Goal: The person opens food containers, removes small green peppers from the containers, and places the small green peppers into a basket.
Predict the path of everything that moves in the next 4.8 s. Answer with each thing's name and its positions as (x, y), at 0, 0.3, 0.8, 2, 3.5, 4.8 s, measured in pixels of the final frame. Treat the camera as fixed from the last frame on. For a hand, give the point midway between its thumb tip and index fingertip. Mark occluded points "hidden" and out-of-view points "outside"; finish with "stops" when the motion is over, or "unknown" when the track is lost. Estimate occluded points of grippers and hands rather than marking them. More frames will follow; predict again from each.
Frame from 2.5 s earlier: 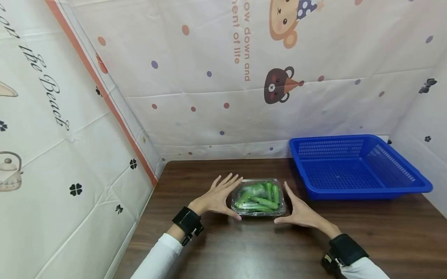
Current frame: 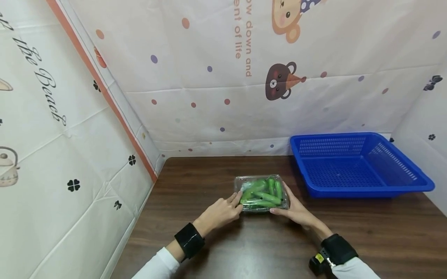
left hand: (240, 212) (240, 211) (239, 208) (249, 198) (236, 200) (238, 203)
right hand: (278, 195) (278, 195) (279, 196) (279, 197) (278, 199) (282, 208)

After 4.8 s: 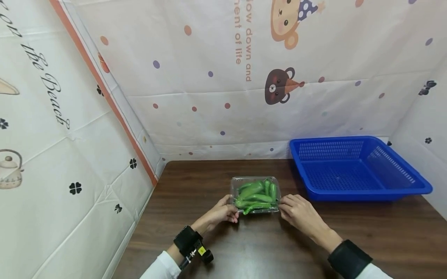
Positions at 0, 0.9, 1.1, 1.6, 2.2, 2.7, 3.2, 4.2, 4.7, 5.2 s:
left hand: (239, 206) (237, 206) (236, 205) (236, 205) (236, 204) (235, 204) (231, 204) (234, 198) stops
right hand: (282, 209) (284, 204) (286, 193) (282, 172) (280, 176) (283, 181) (282, 180) (275, 182) (268, 190) (260, 202)

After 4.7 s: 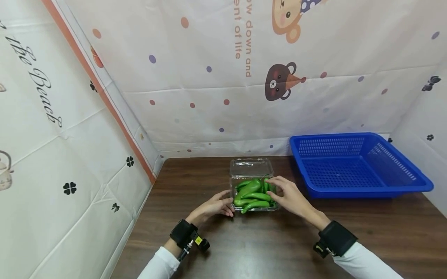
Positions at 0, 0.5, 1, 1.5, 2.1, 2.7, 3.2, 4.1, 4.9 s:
bunch of slim green peppers: (257, 201) (257, 200) (256, 200) (257, 201) (256, 200) (255, 199) (255, 198) (256, 198) (261, 191)
right hand: (268, 189) (259, 200) (257, 201) (257, 202) (257, 201) (256, 201) (256, 201) (259, 204) (258, 192)

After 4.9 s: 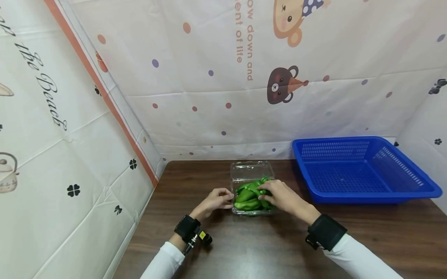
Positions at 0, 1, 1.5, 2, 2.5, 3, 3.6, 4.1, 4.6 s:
bunch of slim green peppers: (263, 195) (294, 141) (321, 129) (321, 147) (323, 170) (322, 178) (319, 184) (319, 185) (316, 187)
right hand: (260, 196) (295, 141) (321, 129) (320, 149) (323, 174) (323, 179) (321, 181) (320, 183) (326, 159)

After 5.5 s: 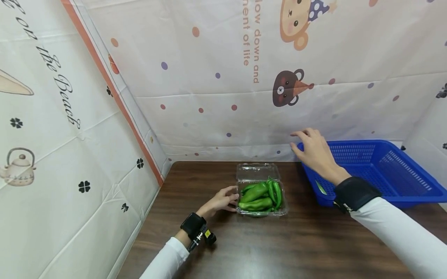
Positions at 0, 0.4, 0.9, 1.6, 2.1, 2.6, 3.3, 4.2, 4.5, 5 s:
plump green pepper: (254, 192) (254, 192) (254, 192) (254, 192) (255, 194) (255, 195) (255, 195) (256, 180) (258, 175) (260, 171)
right hand: (294, 140) (279, 155) (272, 170) (262, 185) (262, 195) (263, 197) (261, 197) (265, 183) (266, 179) (269, 174)

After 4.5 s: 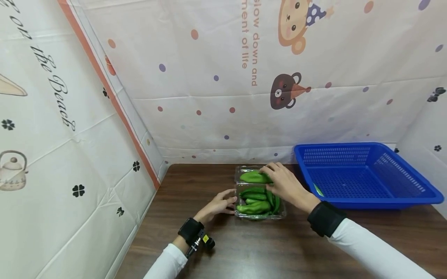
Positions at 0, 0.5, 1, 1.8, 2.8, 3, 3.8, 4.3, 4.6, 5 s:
plump green pepper: (256, 177) (258, 173) (262, 162) (290, 143) (324, 134) (329, 136) (327, 159) (324, 172) (322, 175) (320, 181)
right hand: (265, 181) (267, 176) (272, 165) (302, 147) (332, 139) (336, 141) (334, 164) (334, 177) (332, 181) (328, 186)

